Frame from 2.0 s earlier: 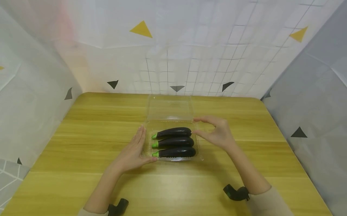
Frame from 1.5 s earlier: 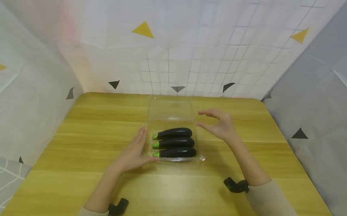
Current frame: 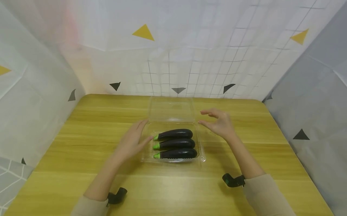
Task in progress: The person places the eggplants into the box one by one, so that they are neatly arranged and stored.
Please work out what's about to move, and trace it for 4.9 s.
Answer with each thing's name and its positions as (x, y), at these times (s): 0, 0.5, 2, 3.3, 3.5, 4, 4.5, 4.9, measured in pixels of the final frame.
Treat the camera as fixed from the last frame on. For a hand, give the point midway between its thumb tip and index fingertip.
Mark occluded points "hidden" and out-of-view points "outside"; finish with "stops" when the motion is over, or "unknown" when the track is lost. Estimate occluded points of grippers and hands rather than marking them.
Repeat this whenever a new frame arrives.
left hand: (154, 128) (158, 122) (153, 115) (152, 115) (152, 115) (152, 117) stops
right hand: (204, 118) (205, 119) (201, 122) (199, 126) (200, 126) (200, 126) (204, 120) (206, 111)

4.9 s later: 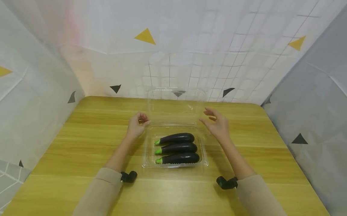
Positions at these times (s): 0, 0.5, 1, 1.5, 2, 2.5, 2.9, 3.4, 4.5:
clear plastic clamshell box: (175, 130) (175, 129) (175, 129) (175, 129) (175, 131) (175, 131) (175, 131) (174, 133) (174, 141)
left hand: (152, 120) (152, 121) (151, 115) (150, 112) (150, 110) (149, 108) (149, 107) (148, 106) (146, 131)
right hand: (206, 114) (205, 114) (206, 115) (207, 114) (208, 113) (210, 112) (211, 109) (213, 108) (213, 133)

